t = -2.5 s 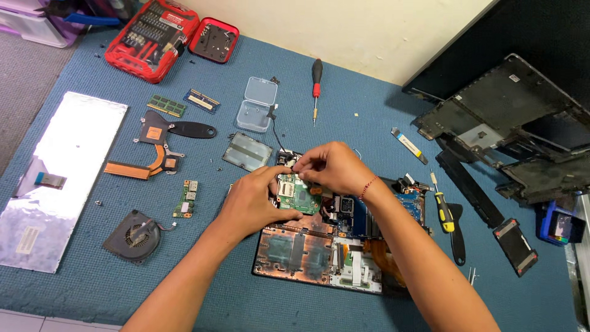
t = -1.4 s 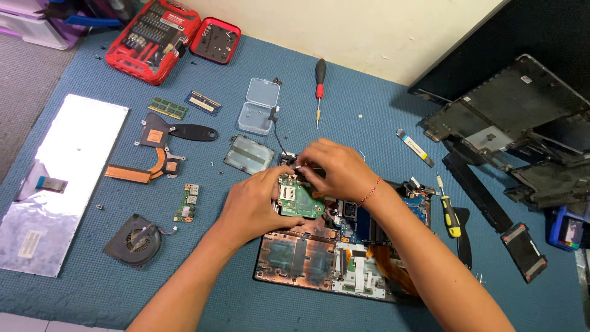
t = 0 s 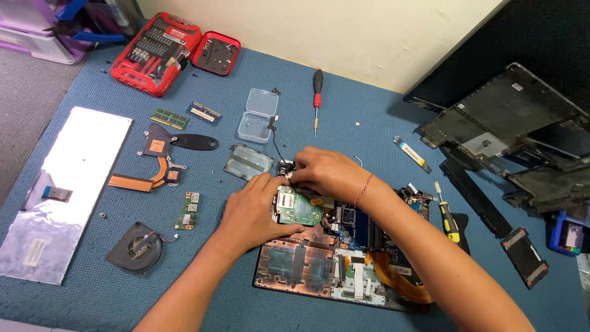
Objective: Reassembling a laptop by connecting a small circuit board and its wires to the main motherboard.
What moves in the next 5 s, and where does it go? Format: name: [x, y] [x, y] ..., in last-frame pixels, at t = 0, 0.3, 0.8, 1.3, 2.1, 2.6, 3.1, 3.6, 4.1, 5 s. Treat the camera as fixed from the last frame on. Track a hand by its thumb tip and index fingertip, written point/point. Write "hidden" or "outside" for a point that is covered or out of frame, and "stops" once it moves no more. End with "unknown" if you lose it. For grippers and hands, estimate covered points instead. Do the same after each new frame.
left hand: [298, 230]/[286, 186] [303, 237]/[290, 186] [306, 235]/[295, 182] [307, 234]/[293, 188] [300, 218]/[294, 181] [300, 222]/[292, 178] [298, 222]/[290, 180] [297, 213]/[291, 186] stops
right hand: [304, 183]/[295, 182] [300, 181]/[299, 180] [302, 184]/[297, 182] [299, 184]/[293, 183] [304, 184]/[298, 179] [312, 183]/[311, 175] [302, 182]/[300, 181] [306, 179]/[302, 175] [306, 185]/[300, 176] [303, 176]/[300, 168]

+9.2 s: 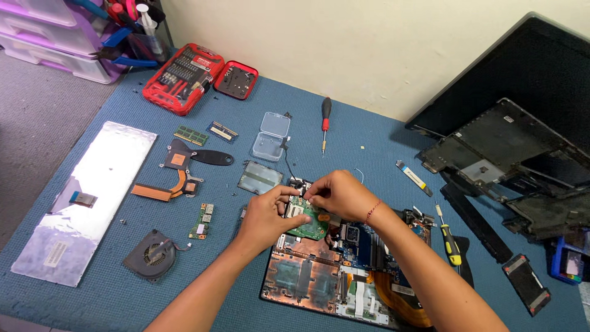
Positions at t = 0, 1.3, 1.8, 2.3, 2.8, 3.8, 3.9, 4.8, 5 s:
left hand: [306, 220]/[295, 195] [307, 220]/[296, 194] [311, 226]/[299, 195] [307, 244]/[298, 197] [305, 242]/[294, 193] [308, 241]/[298, 193] [309, 241]/[299, 193] [307, 237]/[296, 191] [303, 238]/[295, 192]
right hand: [312, 201]/[308, 199] [317, 203]/[309, 202] [317, 204]/[308, 202] [314, 193]/[307, 190] [316, 190]/[317, 188] [366, 275]/[367, 216] [367, 276]/[369, 216] [367, 274]/[365, 220] [364, 274]/[363, 224]

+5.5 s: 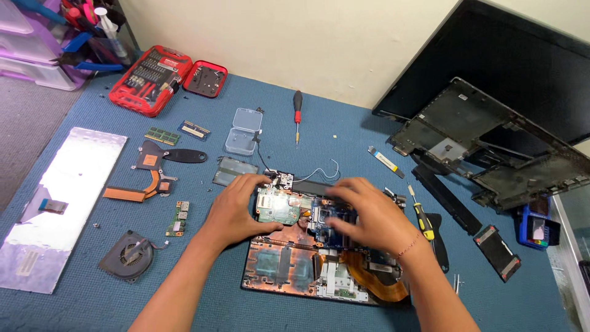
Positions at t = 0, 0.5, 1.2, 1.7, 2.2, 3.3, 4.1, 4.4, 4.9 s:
right hand: [331, 222]/[327, 194] [293, 189]/[289, 187] [289, 188]/[280, 186] [282, 182]/[278, 180] [282, 185]/[277, 182] [287, 192]/[280, 189] [290, 193]/[283, 188] [286, 188]/[281, 185] [288, 186]/[283, 182]

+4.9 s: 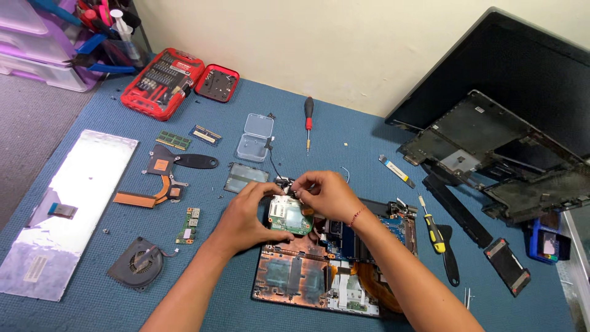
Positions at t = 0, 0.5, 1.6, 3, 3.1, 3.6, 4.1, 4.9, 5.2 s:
right hand: [299, 195]/[294, 190] [294, 198]/[288, 192] [297, 199]/[297, 192] [297, 198]/[294, 190] [298, 196]/[294, 189] [297, 200]/[291, 190] [325, 259]/[331, 202] [337, 261]/[338, 209] [335, 260]/[338, 210]

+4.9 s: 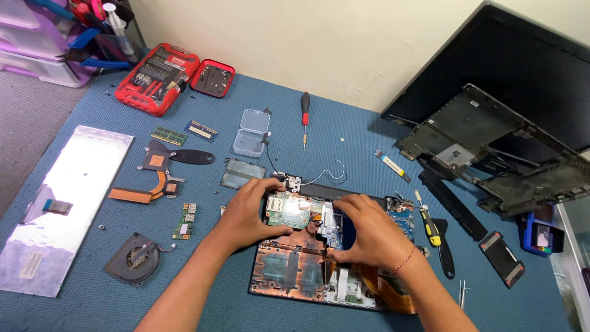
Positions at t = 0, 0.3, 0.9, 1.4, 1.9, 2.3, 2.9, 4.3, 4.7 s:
right hand: [334, 256]/[336, 204] [332, 255]/[335, 206] [328, 241]/[336, 205] [305, 231]/[306, 201] [307, 232]/[307, 203] [303, 208]/[303, 189] [290, 188]/[295, 192] [301, 193]/[292, 191] [294, 190]/[289, 188]

